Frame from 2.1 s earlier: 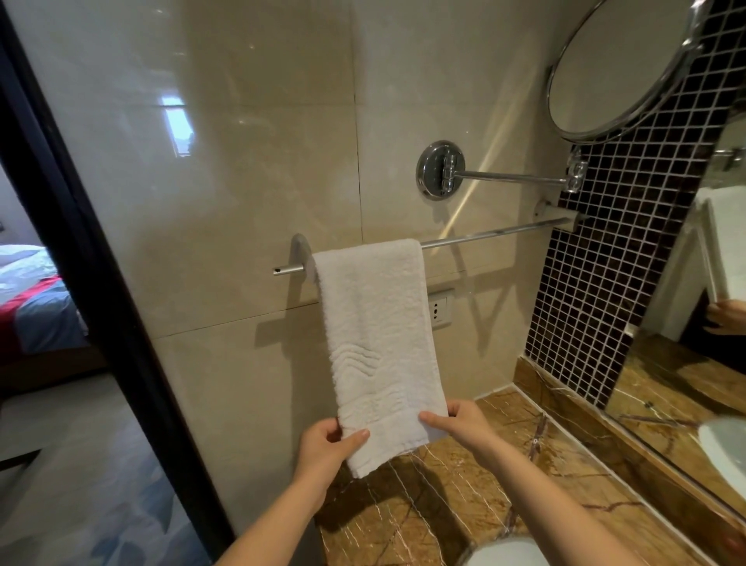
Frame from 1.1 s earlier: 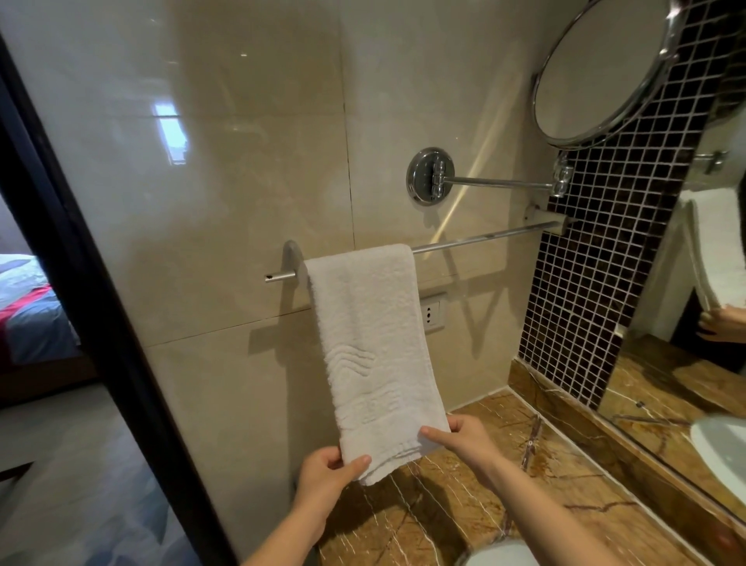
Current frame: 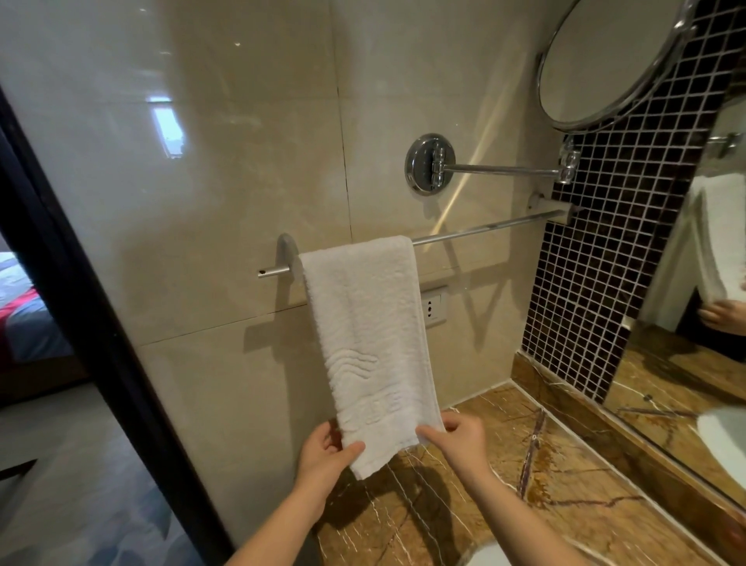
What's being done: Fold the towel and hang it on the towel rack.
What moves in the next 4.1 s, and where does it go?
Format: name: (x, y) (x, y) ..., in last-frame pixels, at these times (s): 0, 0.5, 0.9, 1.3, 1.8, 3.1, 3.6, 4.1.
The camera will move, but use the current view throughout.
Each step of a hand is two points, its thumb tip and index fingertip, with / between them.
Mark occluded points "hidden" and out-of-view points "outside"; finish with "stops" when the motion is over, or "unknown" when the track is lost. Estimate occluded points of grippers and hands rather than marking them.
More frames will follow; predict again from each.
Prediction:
white hand towel: (368, 350) (370, 349) (373, 347) (372, 349) (370, 346) (370, 340) (384, 332) (402, 322)
left hand: (362, 447)/(343, 425) (357, 448)/(349, 432) (361, 454)/(354, 439) (366, 453)/(360, 440) (351, 438)/(341, 421) (309, 262)/(321, 250) (329, 260)/(339, 249) (359, 252)/(367, 242)
right hand: (416, 432)/(434, 444) (418, 427)/(422, 425) (426, 434)/(440, 441) (411, 435)/(410, 440) (360, 446)/(357, 444) (352, 449)/(358, 446) (371, 435)/(374, 433) (393, 423)/(396, 423)

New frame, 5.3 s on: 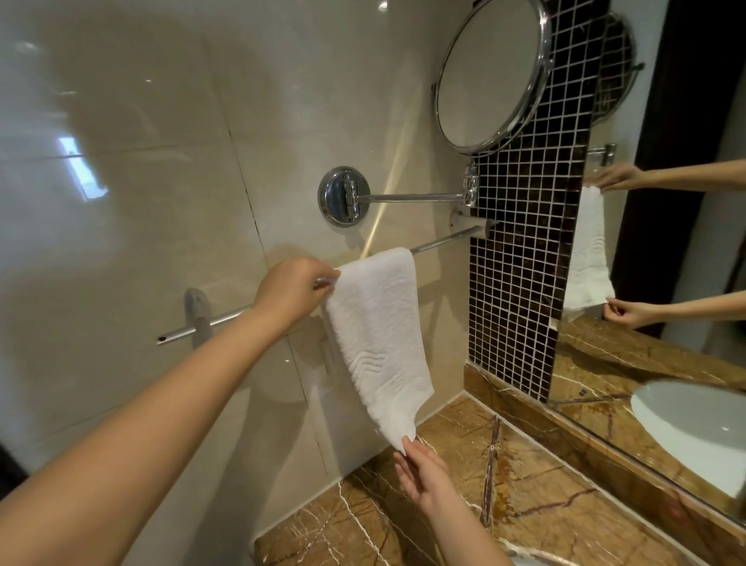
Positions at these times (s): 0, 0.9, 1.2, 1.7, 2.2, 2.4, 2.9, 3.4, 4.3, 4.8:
white hand towel: (380, 343) (408, 332) (414, 325) (429, 316) (443, 309) (450, 306) (453, 305) (442, 305) stops
left hand: (330, 284)/(337, 273) (356, 274)/(368, 269) (369, 270)/(379, 263) (392, 262)/(395, 261) (404, 256)/(414, 252) (413, 252)/(425, 242) (419, 252)/(429, 238) (421, 276)/(432, 259) (366, 233)/(375, 200) (657, 370)/(651, 301)
right hand: (398, 446)/(402, 447) (417, 434)/(422, 433) (422, 427)/(428, 424) (435, 414)/(441, 410) (449, 400)/(453, 398) (454, 399)/(460, 396) (461, 396)/(467, 393) (480, 343)/(483, 356) (479, 238)/(510, 217) outside

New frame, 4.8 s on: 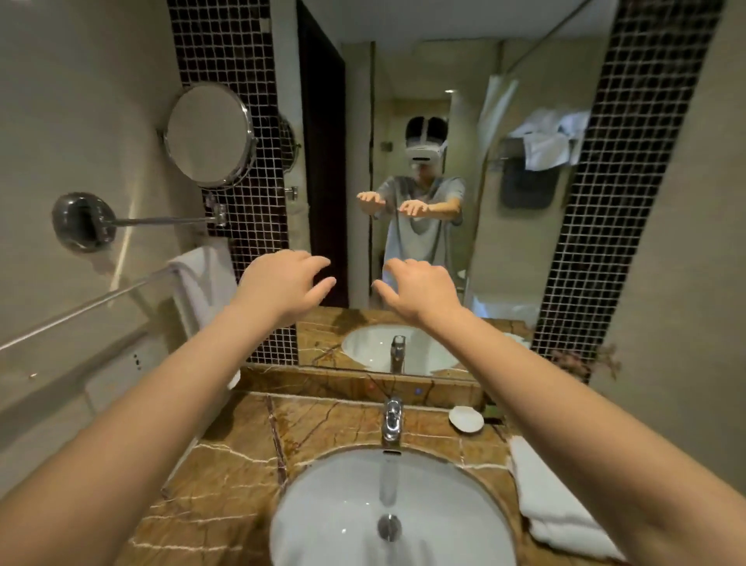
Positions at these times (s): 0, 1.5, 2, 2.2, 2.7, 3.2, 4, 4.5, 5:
white hand towel: (554, 490) (554, 490) (552, 486) (552, 483) (552, 472) (545, 461) (460, 537) outside outside
left hand: (333, 274)/(327, 255) (566, 452)/(555, 439) (562, 519)/(547, 482) (546, 497)/(542, 487) (541, 479)/(547, 474) (548, 454)/(544, 427) (443, 496)/(441, 471) outside/(395, 549) outside
right hand: (376, 279)/(390, 272) (583, 446)/(590, 445) (574, 519)/(567, 478) (584, 509)/(569, 481) (570, 488)/(557, 461) (572, 444)/(558, 435) (483, 499)/(480, 489) outside outside

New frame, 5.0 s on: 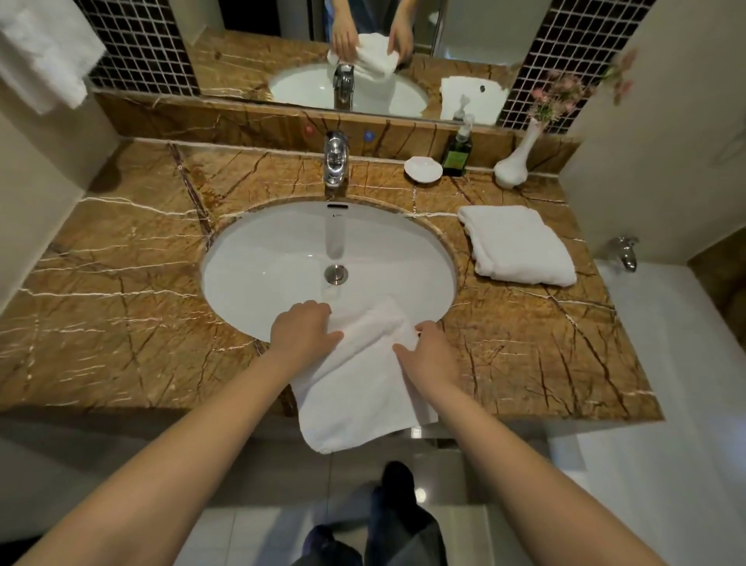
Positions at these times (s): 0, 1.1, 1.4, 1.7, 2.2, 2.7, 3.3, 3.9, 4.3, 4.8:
white hand towel: (359, 377) (365, 374) (386, 376) (383, 377) (433, 290) (473, 335) (470, 335) (467, 332) (370, 364) (368, 367)
left hand: (337, 331)/(320, 333) (362, 293)/(353, 305) (406, 334)/(382, 318) (403, 309)/(377, 306) (431, 298)/(426, 284) (433, 375)/(420, 359) (525, 367)/(506, 347) (425, 309)/(435, 303) (261, 378)/(254, 372) (262, 390)/(253, 384)
right hand: (399, 341)/(417, 330) (339, 353)/(354, 347) (347, 381)/(359, 349) (347, 344)/(368, 340) (445, 336)/(452, 291) (487, 404)/(467, 365) (522, 366)/(518, 351) (449, 317)/(456, 289) (391, 349)/(403, 320) (423, 344)/(421, 340)

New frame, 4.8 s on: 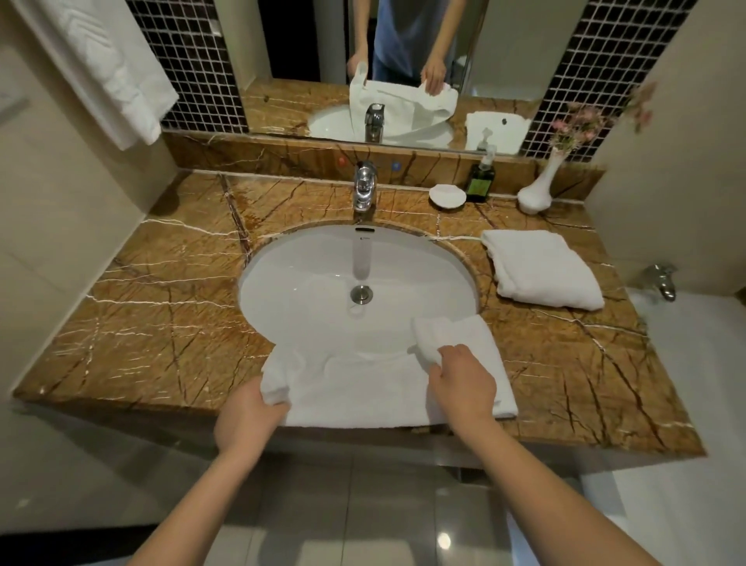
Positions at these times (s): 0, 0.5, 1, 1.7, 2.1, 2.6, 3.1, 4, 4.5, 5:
white hand towel: (387, 379) (396, 382) (422, 377) (425, 381) (421, 381) (432, 379) (442, 383) (428, 396) (415, 390) (414, 390)
left hand: (286, 396)/(278, 390) (333, 383)/(343, 353) (437, 392)/(438, 386) (430, 412)/(437, 397) (424, 426)/(433, 405) (425, 425)/(433, 406) (442, 406)/(447, 387) (352, 381)/(336, 354) (343, 409)/(322, 368) (457, 369)/(449, 350)
right hand: (442, 359)/(440, 356) (525, 345)/(514, 350) (596, 376)/(593, 378) (553, 391)/(547, 370) (582, 388)/(593, 376) (652, 379)/(648, 360) (504, 390)/(501, 357) (433, 404)/(430, 366) (434, 405)/(426, 367) (553, 348)/(534, 330)

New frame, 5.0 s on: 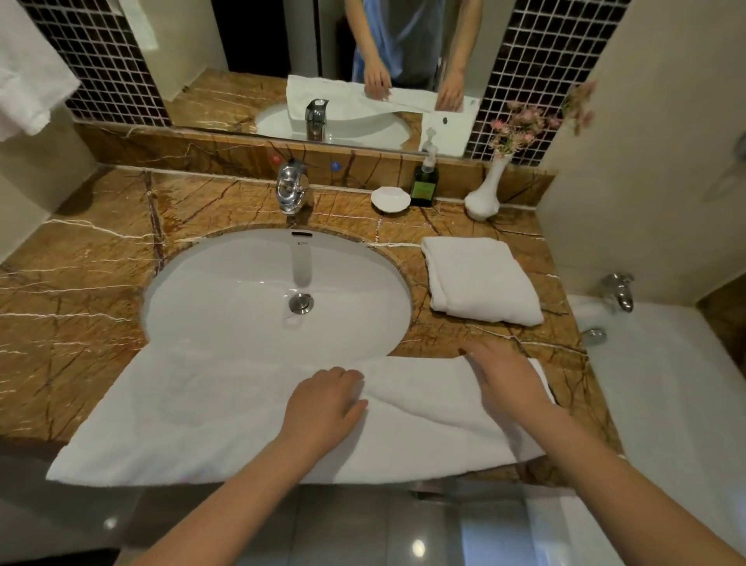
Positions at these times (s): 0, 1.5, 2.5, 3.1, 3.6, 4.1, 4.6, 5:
white hand towel: (321, 418) (340, 407) (346, 408) (333, 409) (329, 409) (328, 403) (332, 404) (336, 409)
left hand: (366, 395)/(363, 372) (389, 358)/(380, 367) (390, 355)/(369, 368) (385, 360)/(354, 366) (332, 377)/(326, 376) (334, 364)/(309, 369) (310, 374)/(272, 358) (296, 377)/(280, 369)
right hand: (481, 369)/(463, 348) (537, 371)/(542, 377) (473, 388)/(486, 353) (476, 409)/(486, 370) (432, 393)/(440, 355) (417, 424)/(426, 381) (421, 426)/(428, 386) (406, 415)/(415, 375)

